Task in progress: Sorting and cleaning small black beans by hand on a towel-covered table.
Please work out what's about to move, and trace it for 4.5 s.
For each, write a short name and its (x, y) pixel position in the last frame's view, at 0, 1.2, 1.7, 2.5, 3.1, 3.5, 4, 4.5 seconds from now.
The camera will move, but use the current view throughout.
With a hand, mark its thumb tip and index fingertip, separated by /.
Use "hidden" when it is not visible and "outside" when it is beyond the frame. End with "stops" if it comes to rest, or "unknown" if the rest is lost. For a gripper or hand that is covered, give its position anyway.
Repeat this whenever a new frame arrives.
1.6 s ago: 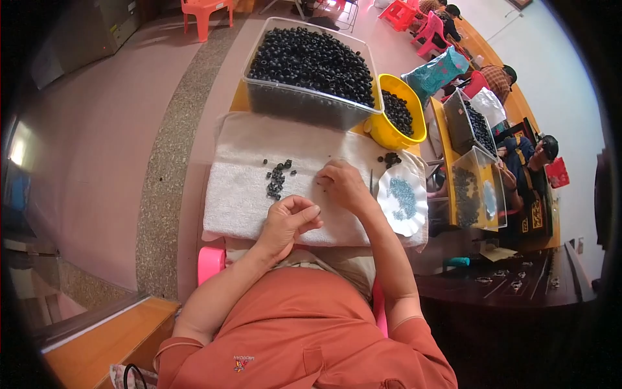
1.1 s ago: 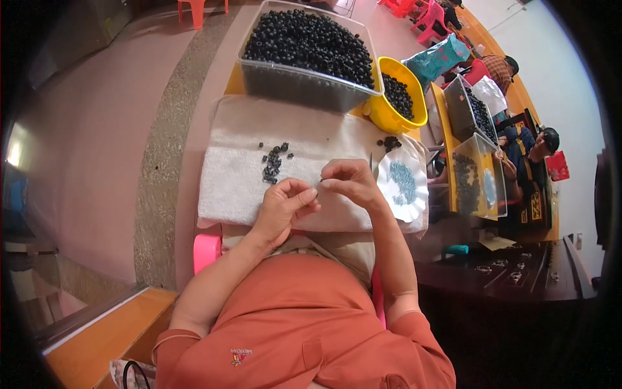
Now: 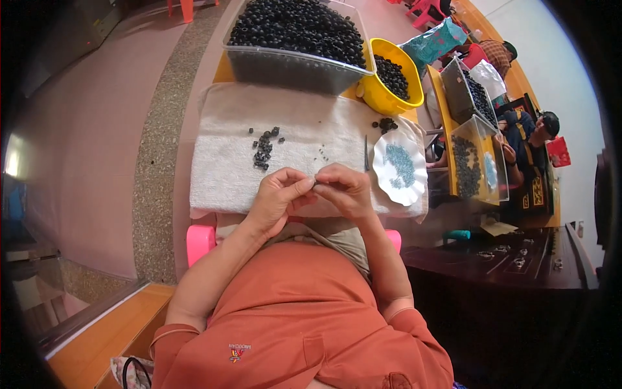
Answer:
small black round cap: (314, 179) (310, 178) (311, 177) (315, 178) (324, 177) (326, 178) hidden hidden
right hand: (317, 192)/(317, 182) (308, 192)/(313, 175) (314, 186)/(314, 173) (314, 184)/(320, 174) (320, 181)/(328, 171) (324, 181)/(333, 171) (405, 100)/(411, 88) (370, 91)/(371, 85)

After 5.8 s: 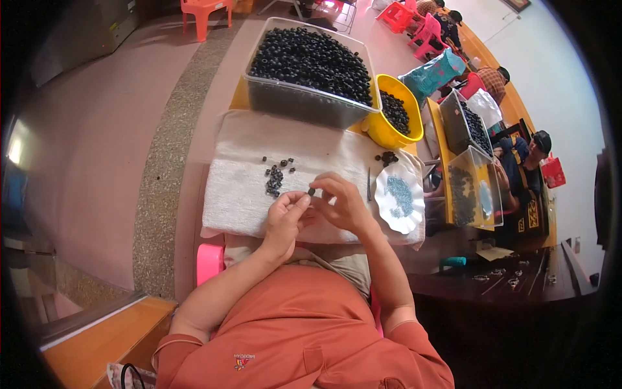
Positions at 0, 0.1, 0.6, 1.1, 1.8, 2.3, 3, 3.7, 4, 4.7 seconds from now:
small black round cap: (311, 192) (317, 200) (321, 208) (323, 210) (323, 215) stops
left hand: (305, 199)/(308, 196) (310, 201)/(312, 199) (314, 207)/(316, 205) (317, 211)/(318, 208) (319, 217)/(316, 209) (320, 218)/(317, 214) unknown
right hand: (316, 201)/(316, 186) (316, 211)/(316, 196) (320, 216)/(324, 205) (326, 218)/(327, 210) (325, 224)/(328, 213) (367, 212)/(369, 205) (389, 194)/(387, 193) (391, 193)/(390, 191) (390, 193)/(389, 192) (388, 197)/(386, 195)

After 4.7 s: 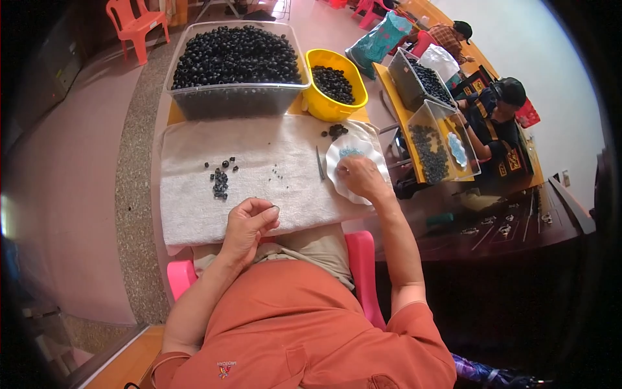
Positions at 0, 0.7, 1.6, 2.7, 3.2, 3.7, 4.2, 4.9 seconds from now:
small dark square piece: (235, 168) (235, 168) (235, 168) (235, 168) (235, 168) (257, 175) (280, 182) (280, 206)
left hand: (274, 210)/(270, 206) (274, 210)/(270, 206) (282, 217)/(282, 214) (275, 207)/(276, 204) (272, 205)/(271, 202) (271, 203)/(269, 200) (270, 204)/(267, 201) (274, 208)/(273, 205)
right hand: (345, 170)/(343, 169) (324, 189)/(322, 183) (289, 216)/(292, 217) (284, 214)/(280, 202) (256, 171)/(252, 164) (252, 173)/(250, 167) (284, 187)/(281, 182) (285, 209)/(283, 205)

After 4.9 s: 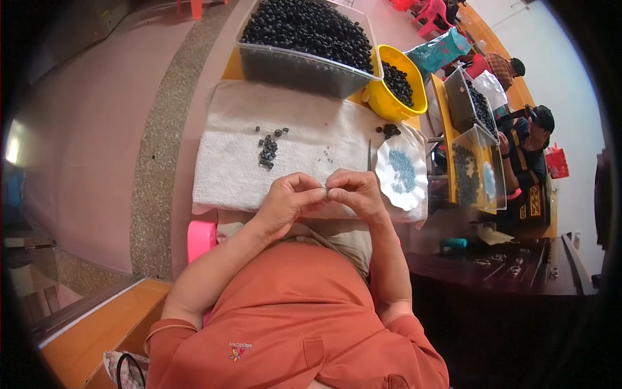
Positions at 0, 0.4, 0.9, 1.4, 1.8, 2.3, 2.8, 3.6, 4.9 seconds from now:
small black round cap: (326, 192) (327, 192) (323, 186) (320, 181) (321, 182) (331, 181) (335, 179) hidden hidden
small black round cap: (278, 132) (278, 132) (278, 132) (278, 132) (278, 132) (278, 132) (278, 132) (278, 132) (316, 176)
left hand: (320, 190)/(319, 187) (320, 192)/(319, 189) (318, 187)/(317, 184) (317, 185)/(315, 180) (316, 186)/(315, 181) (313, 179)/(316, 179) (312, 181)/(314, 180) (314, 184)/(316, 182) (307, 175)/(312, 173)
right hand: (330, 194)/(328, 190) (330, 198)/(327, 191) (320, 198)/(324, 180) (321, 190)/(322, 177) (321, 189)/(326, 176) (327, 185)/(336, 174) (329, 184)/(339, 173) (374, 102)/(377, 91) (315, 184)/(310, 170)

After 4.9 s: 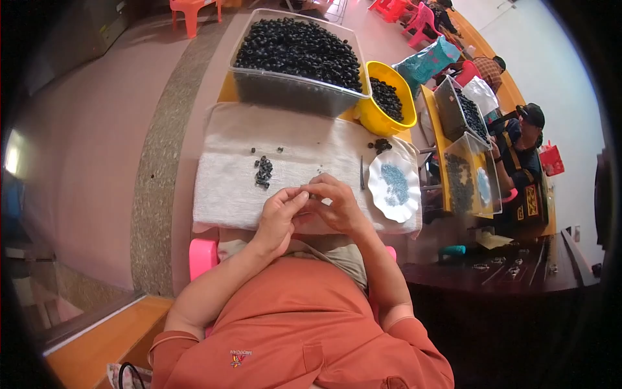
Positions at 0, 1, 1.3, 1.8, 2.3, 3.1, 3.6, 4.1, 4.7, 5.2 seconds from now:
small black round cap: (310, 194) (312, 199) (314, 204) (318, 209) hidden hidden (318, 206) stops
left hand: (302, 193)/(306, 191) (306, 202)/(303, 195) (309, 205)/(306, 197) (312, 211)/(311, 201) (313, 214)/(312, 205) (315, 217)/(313, 205) (311, 210)/(310, 205) stops
right hand: (309, 202)/(304, 188) (312, 208)/(313, 194) (315, 212)/(314, 198) (319, 216)/(317, 203) (317, 218)/(319, 207) (319, 221)/(317, 210) (315, 217)/(318, 207) (394, 186)/(394, 181) (384, 181)/(381, 179) (384, 185)/(384, 182)

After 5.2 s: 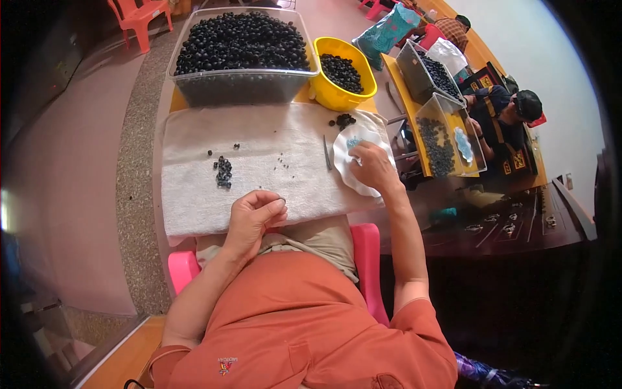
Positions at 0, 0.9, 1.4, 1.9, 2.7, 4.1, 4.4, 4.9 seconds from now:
small black round cap: (283, 200) (284, 200) (292, 204) (296, 211) (282, 196) stops
small dark square piece: (236, 146) (236, 146) (236, 146) (236, 146) (236, 146) (280, 168) (284, 182) (283, 191)
left hand: (279, 203)/(278, 199) (281, 202)/(279, 199) (285, 206)/(287, 201) (290, 212)/(290, 209) (279, 199)/(277, 196) stops
right hand: (354, 161)/(354, 158) (328, 182)/(326, 179) (299, 206)/(297, 201) (299, 212)/(298, 209) (289, 200)/(284, 189) (283, 168)/(283, 166) (289, 178)/(288, 179) (289, 188)/(289, 189)

